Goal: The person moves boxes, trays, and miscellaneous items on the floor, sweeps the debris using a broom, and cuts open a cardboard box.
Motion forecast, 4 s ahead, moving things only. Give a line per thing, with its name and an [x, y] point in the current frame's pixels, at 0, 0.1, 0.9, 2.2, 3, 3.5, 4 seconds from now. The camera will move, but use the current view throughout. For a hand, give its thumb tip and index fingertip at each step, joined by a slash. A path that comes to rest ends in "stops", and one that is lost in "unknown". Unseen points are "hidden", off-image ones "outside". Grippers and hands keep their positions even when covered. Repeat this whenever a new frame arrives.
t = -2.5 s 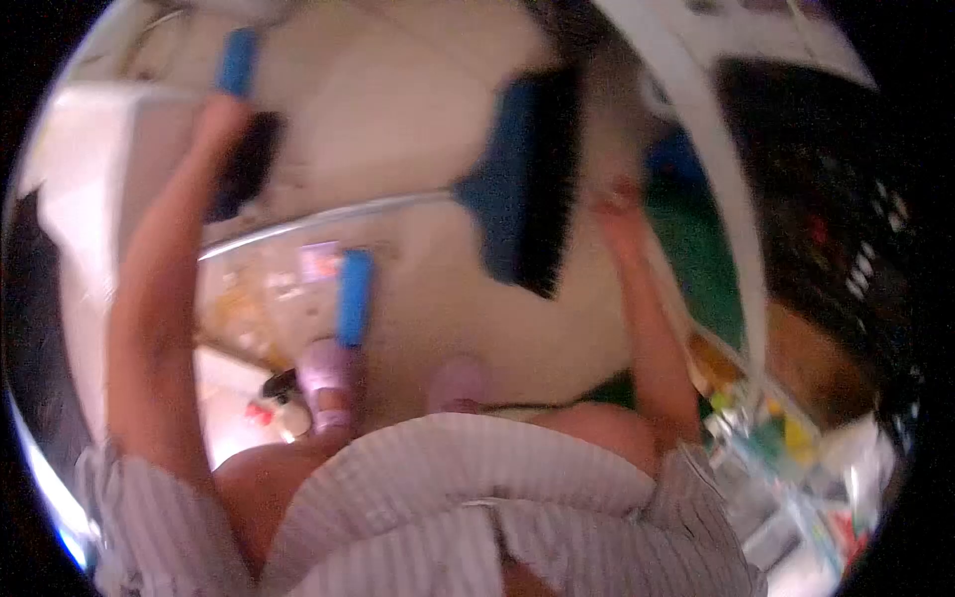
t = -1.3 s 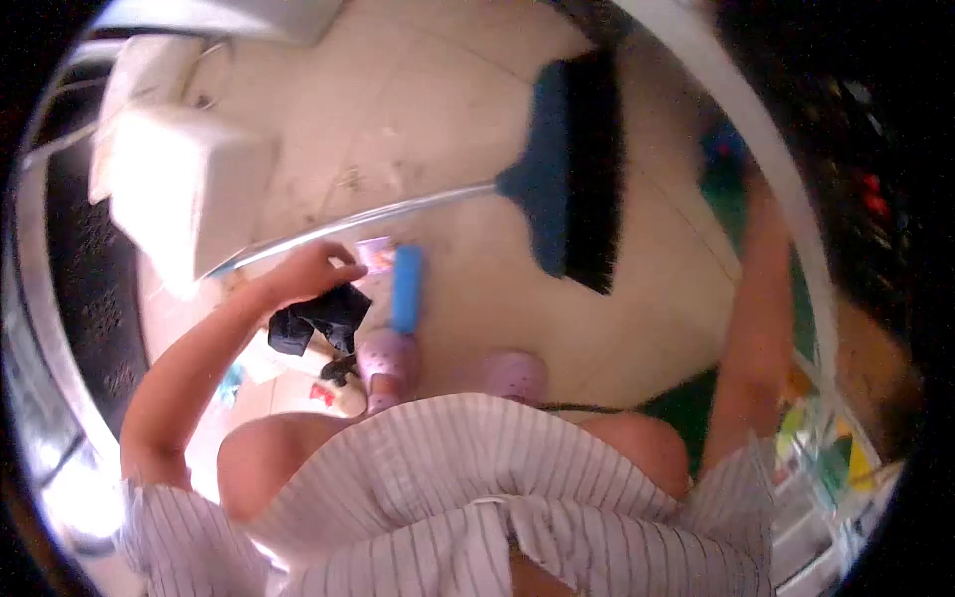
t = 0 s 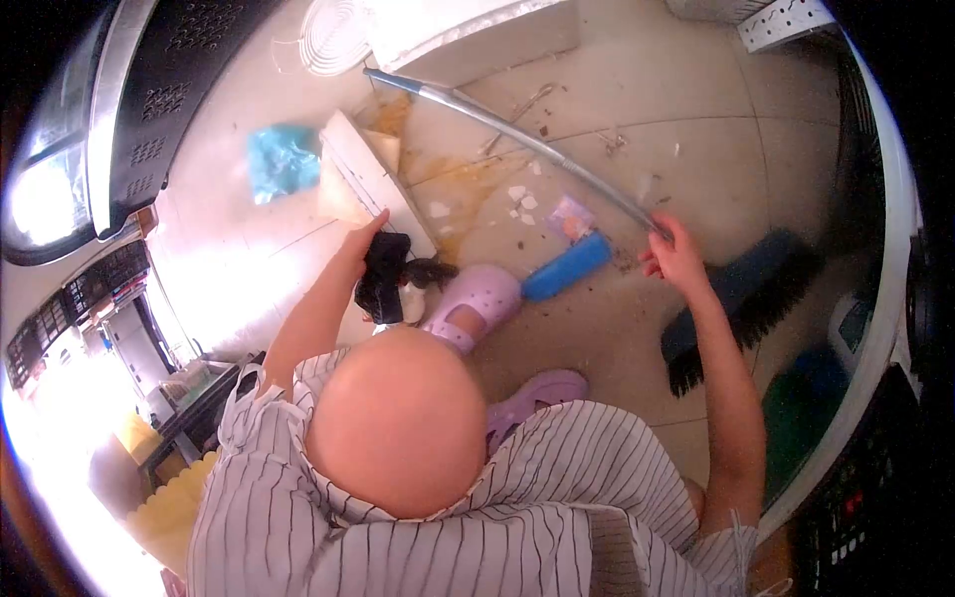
black cloth: [384, 276] [383, 279] [340, 262] [356, 270] [492, 236] [501, 259] [394, 142]
long white wooden board: [376, 179] [378, 188] [341, 187] [341, 207] [579, 167] [641, 202] [700, 256]
cream rectangular slab: [382, 151] [382, 151] [382, 151] [382, 151] [641, 219] [668, 234] [678, 232]
white foam box: [466, 36] [466, 36] [466, 36] [466, 36] [466, 36] [466, 36] [444, 22]
left hand: [391, 208]/[396, 227] [388, 217]/[394, 236] [348, 207]/[346, 217] [366, 259]/[358, 231] [559, 214]/[556, 189] [615, 245]/[588, 232] [428, 32]/[416, 100]
right hand: [654, 234]/[654, 219] [658, 236]/[657, 223] [671, 239]/[667, 238] [653, 236]/[650, 235] [725, 201]/[681, 176] [678, 224]/[667, 209] [724, 256]/[724, 251]

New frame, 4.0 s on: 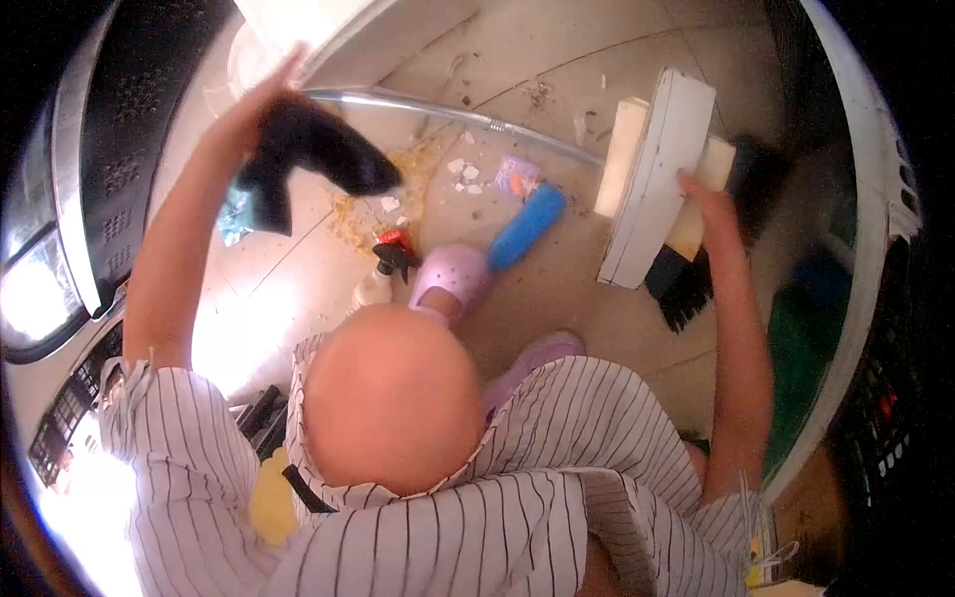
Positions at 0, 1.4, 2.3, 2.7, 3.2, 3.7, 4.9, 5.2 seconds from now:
black cloth: [310, 152] [293, 131] [324, 85] [315, 70] [254, 164] [360, 176] [520, 219] [556, 226]
long white wooden board: [657, 179] [656, 185] [658, 186] [655, 184] [656, 185] [652, 188] [684, 272] [731, 301]
cream rectangular slab: [627, 161] [627, 166] [624, 165] [622, 164] [621, 163] [617, 163] [604, 242] [717, 265]
white foam box: [336, 30] [270, 285] stops
white foam lid: hidden [243, 112] [289, 153] stops
round white ribbed cover: [246, 67] [246, 67] [249, 45] [260, 39] [268, 43] [388, 47] [591, 249] [665, 236]
left hand: [309, 46]/[323, 108] [304, 80]/[290, 74] [282, 43]/[269, 34] [263, 28]/[271, 35] [212, 111]/[237, 105] [265, 84]/[272, 100] [633, 124]/[620, 157] [629, 119]/[615, 149]
right hand: [679, 172]/[681, 168] [686, 168]/[684, 171] [685, 171]/[685, 178] [683, 173]/[682, 180] [684, 169]/[684, 176] [674, 170]/[673, 179] [697, 291]/[693, 271] [763, 310]/[757, 291]

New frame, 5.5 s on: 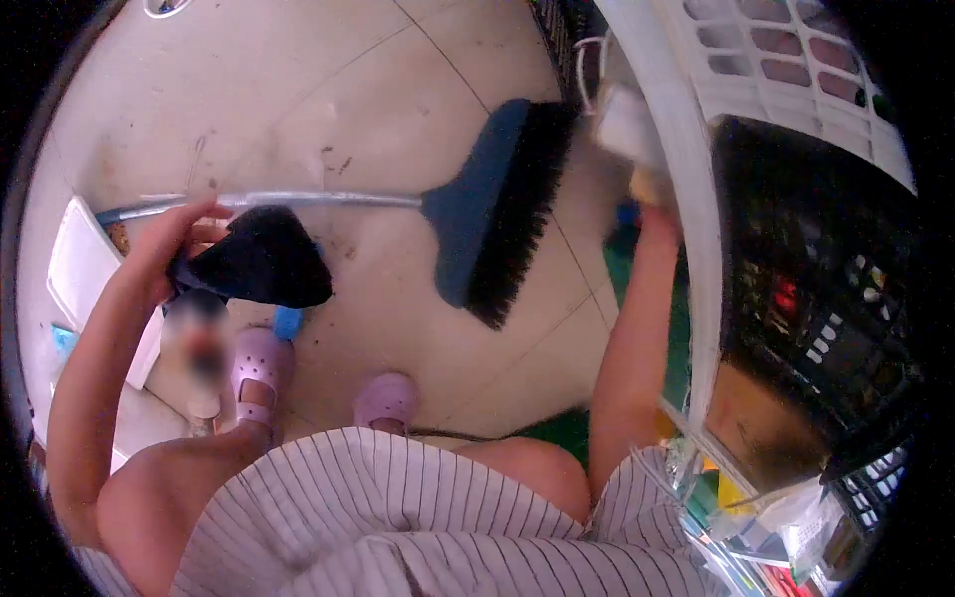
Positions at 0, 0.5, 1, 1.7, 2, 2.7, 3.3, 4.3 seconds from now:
blue broom with metal handle: [418, 201] [418, 201] [418, 201] [418, 201] [418, 201] [418, 201] [418, 201] [345, 215]
black cloth: [261, 258] [234, 298] [234, 299] [378, 294] [688, 373] [671, 333] hidden hidden
long white wooden board: [630, 127] [588, 37] hidden hidden hidden hidden hidden hidden
cream rectangular slab: [648, 184] [608, 82] hidden hidden hidden hidden hidden hidden
left hand: [207, 193]/[224, 212] [185, 238]/[199, 258] [195, 239]/[205, 256] [378, 295]/[390, 248] [297, 250]/[309, 217] [276, 214]/[279, 206] [169, 148]/[167, 139] [155, 43]/[157, 25]
right hand: [690, 153]/[674, 129] [630, 113]/[625, 109] [611, 165]/[613, 151] [430, 325]/[424, 306] [640, 357]/[661, 352] [654, 318]/[665, 319] [422, 251]/[421, 206] [344, 221]/[369, 177]

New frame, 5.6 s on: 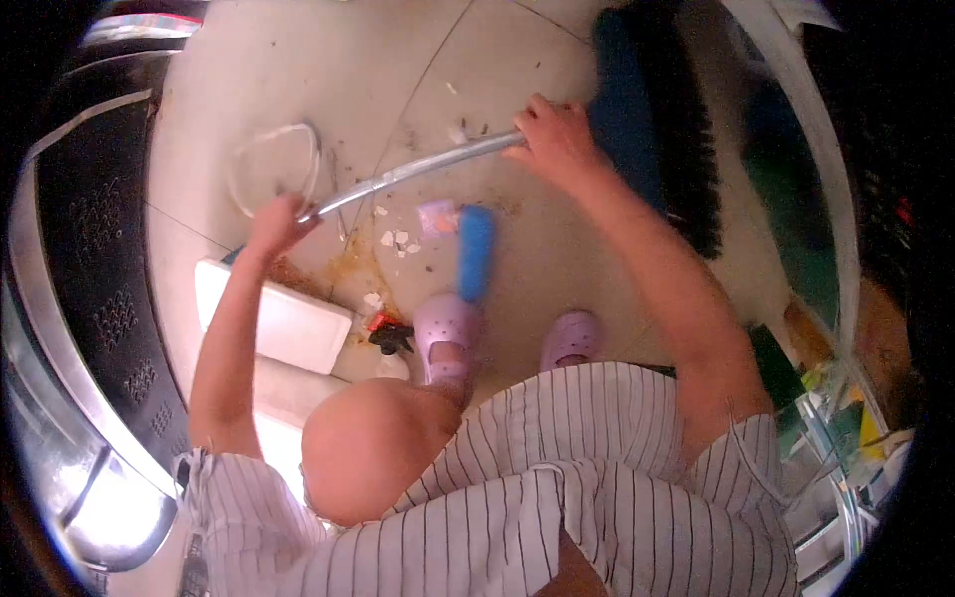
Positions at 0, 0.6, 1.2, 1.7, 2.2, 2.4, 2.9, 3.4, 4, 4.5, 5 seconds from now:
blue broom with metal handle: [515, 140] [528, 145] [543, 152] [508, 278] [342, 440] [361, 479] [386, 384] [715, 539] outside [625, 485] [722, 501]
blue rectangular bar: [475, 252] [478, 271] [718, 117] stops
short white cable: [275, 169] [292, 242] [301, 273] [312, 475] [212, 580] [207, 572] [248, 561] outside outside outside outside
left hand: [320, 220]/[308, 205] [264, 329]/[256, 293] [296, 336]/[284, 329] [325, 477]/[336, 460] [189, 571]/[217, 567] [194, 566]/[221, 564] [210, 557]/[232, 555] outside/[233, 585] outside outside outside
right hand: [519, 150]/[529, 121] [495, 243]/[488, 234] [686, 126]/[694, 132] [471, 317]/[443, 336] [333, 541]/[326, 561] [371, 591]/outside [382, 492]/[380, 527] outside outside [568, 559]/[574, 537] [638, 574]/[638, 558]

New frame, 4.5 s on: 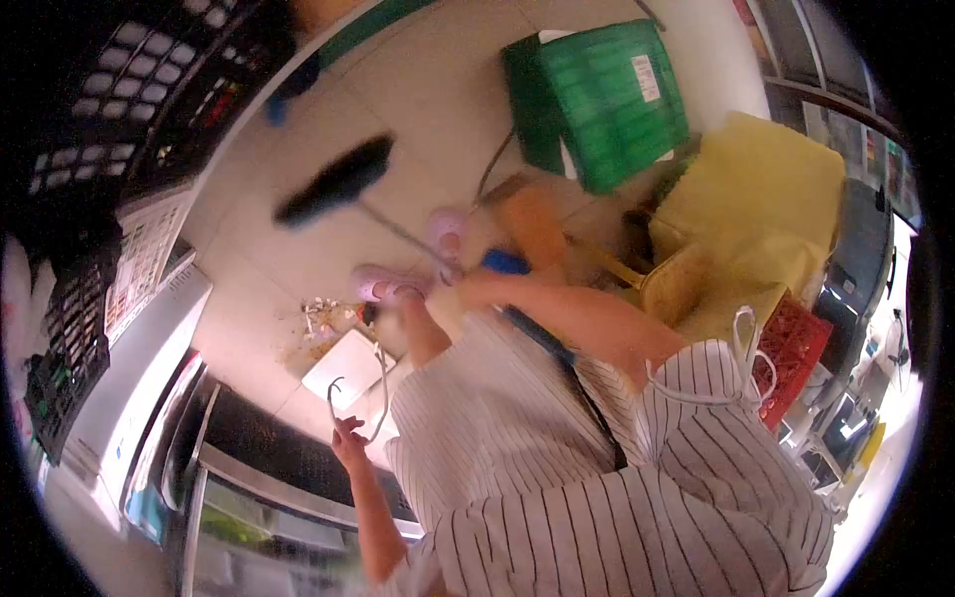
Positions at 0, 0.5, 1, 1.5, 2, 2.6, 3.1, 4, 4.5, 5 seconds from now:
blue broom with metal handle: [410, 239] [520, 136] [470, 247] [532, 213] [530, 215] [537, 88] [422, 202] [454, 141] [484, 130] [447, 142]
short white cable: [360, 400] [358, 367] [340, 316] [305, 284] [313, 288] [318, 286] [363, 269] [351, 279] [355, 265] [340, 196]
left hand: [339, 417]/[355, 416] [339, 393]/[355, 395] [308, 322]/[318, 330] [286, 301]/[294, 309] [285, 287]/[298, 298] [289, 302]/[299, 312] [332, 256]/[339, 277] [313, 263]/[328, 277] [317, 260]/[333, 270] [328, 215]/[343, 224]
right hand: [456, 293]/[458, 279] [533, 242]/[533, 234] [512, 309]/[510, 333] [505, 248]/[497, 255] [524, 252]/[512, 271] [524, 121]/[516, 136] [489, 245]/[489, 253] [496, 209]/[496, 212] [535, 224]/[535, 227] [504, 170]/[509, 173]

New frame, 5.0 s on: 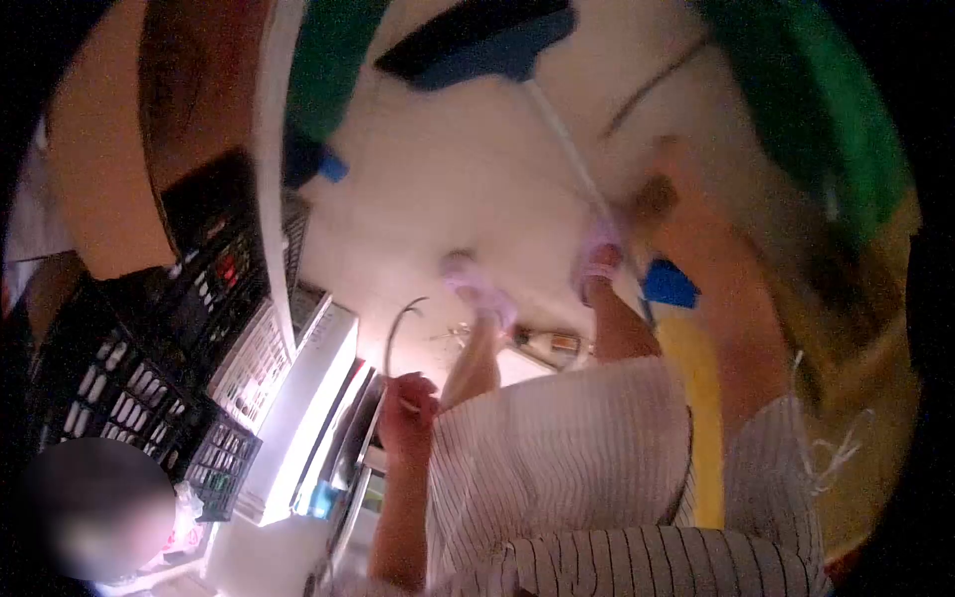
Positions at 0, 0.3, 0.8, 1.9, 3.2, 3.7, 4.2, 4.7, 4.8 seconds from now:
short white cable: [400, 336] [463, 317] [454, 316] [440, 401] [350, 315] [293, 225] [298, 201] [294, 208] [294, 208]
dark braided hose: [654, 84] [653, 89] [551, 283] [418, 425] [361, 312] [315, 192] [292, 179] [323, 193] hidden
left hand: [387, 376]/[410, 379] [412, 346]/[428, 344] [424, 314]/[460, 312] [414, 415]/[431, 431] [364, 309]/[362, 307] [316, 230]/[307, 227] [304, 207]/[295, 203] [354, 193]/[344, 182] [336, 193]/[327, 182]
right hand: [659, 163]/[668, 161] [618, 110]/[630, 109] [568, 380]/[566, 366] [474, 354]/[467, 360] [551, 363]/[550, 360] [631, 250]/[633, 249] [614, 212]/[621, 201] [615, 194]/[626, 196] [623, 192]/[634, 190]

